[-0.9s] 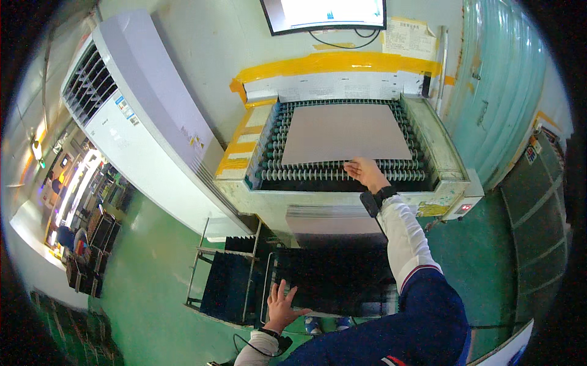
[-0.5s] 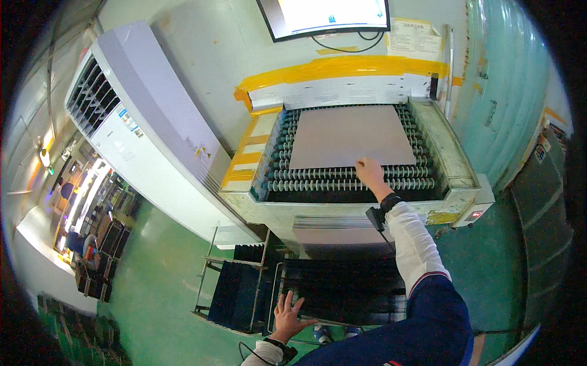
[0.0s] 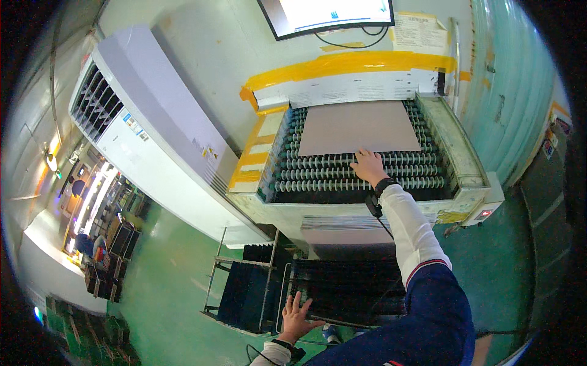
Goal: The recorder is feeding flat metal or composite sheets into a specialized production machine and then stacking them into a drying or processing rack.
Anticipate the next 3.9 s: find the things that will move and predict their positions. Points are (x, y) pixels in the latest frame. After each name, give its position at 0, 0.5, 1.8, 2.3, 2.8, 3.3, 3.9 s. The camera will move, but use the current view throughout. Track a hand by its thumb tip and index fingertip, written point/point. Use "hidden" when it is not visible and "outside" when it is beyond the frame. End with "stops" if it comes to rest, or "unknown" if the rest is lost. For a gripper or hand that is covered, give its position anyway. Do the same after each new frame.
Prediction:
left hand: (324, 323)/(311, 300) (323, 321)/(310, 298) (318, 321)/(312, 295) (355, 327)/(362, 302) (348, 320)/(355, 298) (392, 282)/(390, 261) (397, 286)/(394, 264)
right hand: (352, 165)/(357, 153) (353, 192)/(356, 180) (400, 302)/(411, 289) (394, 324)/(411, 310) (413, 321)/(421, 312) (463, 292)/(464, 290) (472, 228)/(476, 227)

